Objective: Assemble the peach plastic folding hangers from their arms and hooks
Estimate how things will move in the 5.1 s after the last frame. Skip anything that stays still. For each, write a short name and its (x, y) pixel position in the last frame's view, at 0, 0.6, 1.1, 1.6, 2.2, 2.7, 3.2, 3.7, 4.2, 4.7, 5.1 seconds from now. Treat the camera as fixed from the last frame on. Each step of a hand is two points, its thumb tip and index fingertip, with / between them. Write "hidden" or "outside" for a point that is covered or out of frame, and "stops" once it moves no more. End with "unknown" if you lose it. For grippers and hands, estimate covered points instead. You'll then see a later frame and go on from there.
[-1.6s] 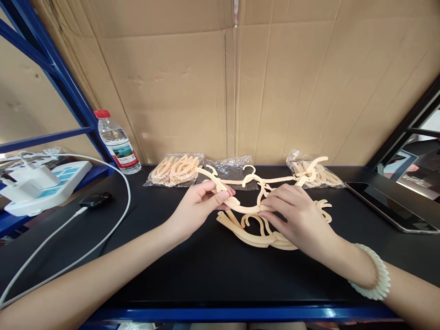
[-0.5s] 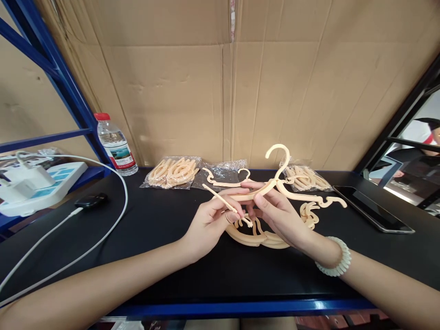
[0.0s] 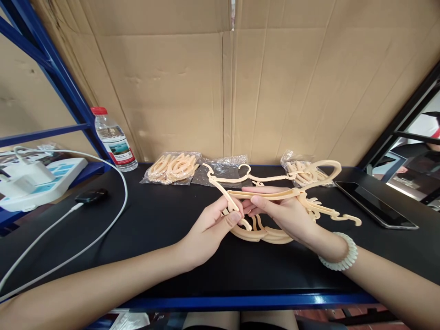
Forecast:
peach folding hanger: (300, 192) (298, 193) (302, 195) (298, 193) (300, 197) (303, 202) (300, 195) (297, 185) (282, 174) (262, 161) (256, 163)
peach hanger arm tip: (231, 203) (213, 188) (220, 193) (223, 194) (221, 198) (218, 198) (215, 195) (216, 192) (203, 187) (192, 180) (185, 175)
left hand: (247, 211)/(246, 220) (232, 200)/(223, 202) (233, 209)/(228, 209) (237, 215)/(228, 214) (236, 213)/(227, 217) (235, 213)/(227, 217) (239, 213)/(229, 214) (240, 210)/(230, 208) (228, 193)/(218, 193) (215, 180)/(205, 179) (207, 173)/(198, 170)
right hand: (251, 198)/(242, 190) (252, 206)/(246, 204) (253, 215)/(247, 215) (252, 219)/(248, 220) (250, 220)/(245, 218) (250, 219)/(245, 218) (250, 213)/(246, 225) (253, 205)/(249, 211) (263, 189)/(260, 188) (277, 174)/(279, 171) (283, 171)/(285, 168)

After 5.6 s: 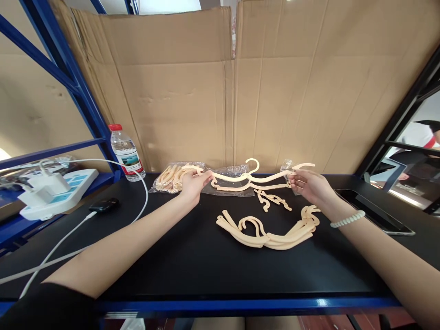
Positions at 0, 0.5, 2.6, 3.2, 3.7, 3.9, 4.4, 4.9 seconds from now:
peach folding hanger: (249, 176) (250, 185) (251, 184) stops
peach hanger arm tip: (196, 170) (209, 169) hidden hidden hidden hidden hidden (214, 173)
left hand: (209, 167)/(207, 168) (215, 167)/(216, 168) (226, 186)/(224, 183) (234, 190)/(235, 185) (236, 188)/(237, 182) (236, 188)/(237, 182) (235, 186)/(237, 181) (227, 199)/(233, 197)
right hand: (295, 172)/(295, 172) (296, 171)/(295, 172) (278, 181)/(278, 182) (269, 189)/(268, 186) (260, 189)/(257, 182) (261, 189)/(259, 184) (263, 185)/(261, 180) (283, 188)/(280, 192)

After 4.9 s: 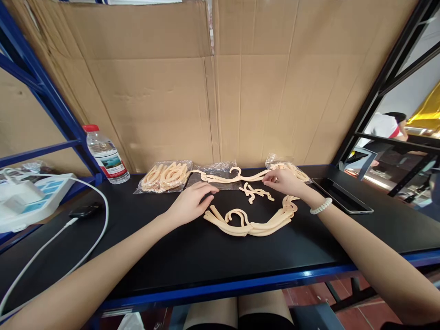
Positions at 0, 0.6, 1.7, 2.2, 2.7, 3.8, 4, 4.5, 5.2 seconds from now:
peach folding hanger: (249, 226) (251, 227) (246, 208) (246, 208) (246, 208) (248, 208) (249, 204) (250, 198) (253, 193)
peach hanger arm tip: hidden (258, 189) (257, 191) (259, 187) (219, 182) (196, 180) (194, 178) (193, 177) (192, 183)
left hand: (213, 195)/(219, 193) (229, 228)/(234, 224) (214, 198)/(219, 199) (214, 197)/(219, 199) (225, 200)/(227, 195) (208, 184)/(205, 190) (204, 181)/(203, 189) (200, 179)/(202, 185) (210, 184)/(208, 187)
right hand: (266, 181)/(264, 185) (280, 227)/(274, 223) (260, 195)/(261, 195) (265, 185)/(263, 188) (232, 189)/(236, 189) (249, 207)/(250, 209) (251, 203)/(253, 206) (253, 195)/(254, 201) (257, 190)/(257, 194)

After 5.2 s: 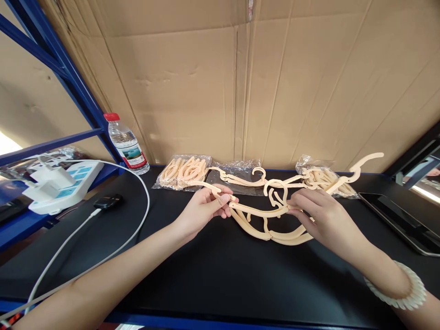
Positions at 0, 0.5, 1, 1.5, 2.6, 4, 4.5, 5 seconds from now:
peach folding hanger: (286, 209) (289, 203) (289, 205) (290, 205) (292, 202) (268, 179) stops
peach hanger arm tip: (214, 191) (217, 191) (217, 193) (219, 199) (219, 198) (210, 167) (219, 169) (224, 172)
left hand: (235, 196)/(232, 197) (233, 197)/(228, 203) (235, 202)/(225, 207) (234, 214)/(226, 213) (239, 209)/(229, 212) (229, 173)/(221, 170) (227, 161)/(225, 160) (239, 207)/(238, 197)
right hand: (292, 206)/(292, 211) (296, 202)/(294, 207) (293, 203)/(292, 207) (294, 205)/(292, 207) (296, 206)/(296, 208) (294, 182)/(285, 185) (289, 177)/(283, 179) (296, 180)/(287, 178)

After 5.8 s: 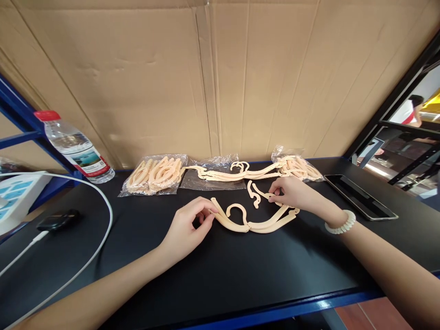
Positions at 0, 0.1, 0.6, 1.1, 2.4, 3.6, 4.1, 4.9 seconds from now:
peach folding hanger: (247, 225) (247, 225) (247, 225) (247, 225) (248, 228) (258, 201) (262, 188) (264, 186)
peach hanger arm tip: (264, 194) (264, 194) (264, 191) (237, 217) (200, 197) (193, 189) (195, 193) (198, 196)
left hand: (211, 215)/(217, 216) (213, 216)/(218, 217) (212, 214)/(217, 215) (232, 230)/(234, 207) (209, 199)/(206, 203) (200, 193)/(205, 188) (207, 200)/(205, 198) (213, 210)/(207, 210)
right hand: (270, 199)/(272, 199) (269, 198)/(273, 199) (268, 189)/(271, 191) (244, 215)/(239, 209) (244, 232)/(248, 230) (260, 198)/(262, 202) (262, 188)/(265, 194) (266, 186)/(266, 190)

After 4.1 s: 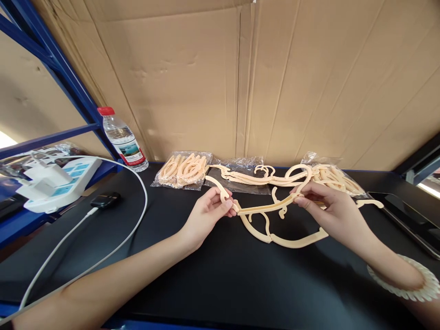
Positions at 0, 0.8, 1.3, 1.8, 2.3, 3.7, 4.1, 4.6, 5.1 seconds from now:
peach folding hanger: (294, 196) (299, 194) (299, 194) (299, 196) (294, 201) (286, 197) (277, 192) (273, 179) (272, 175)
peach hanger arm tip: (223, 192) (227, 195) (228, 196) (225, 198) (221, 197) (209, 191) (204, 187) (206, 176) (219, 162)
left hand: (235, 200)/(232, 198) (242, 211)/(234, 210) (241, 212)/(234, 212) (243, 212)/(229, 212) (242, 210)/(225, 210) (235, 200)/(225, 194) (229, 193)/(217, 187) (229, 180)/(217, 176) (234, 163)/(231, 161)
right hand: (295, 196)/(297, 203) (300, 195)/(299, 199) (299, 196)/(299, 201) (299, 198)/(298, 201) (295, 202)/(293, 204) (286, 201)/(288, 201) (287, 202)/(280, 194) (302, 185)/(290, 187) (299, 174)/(287, 176)

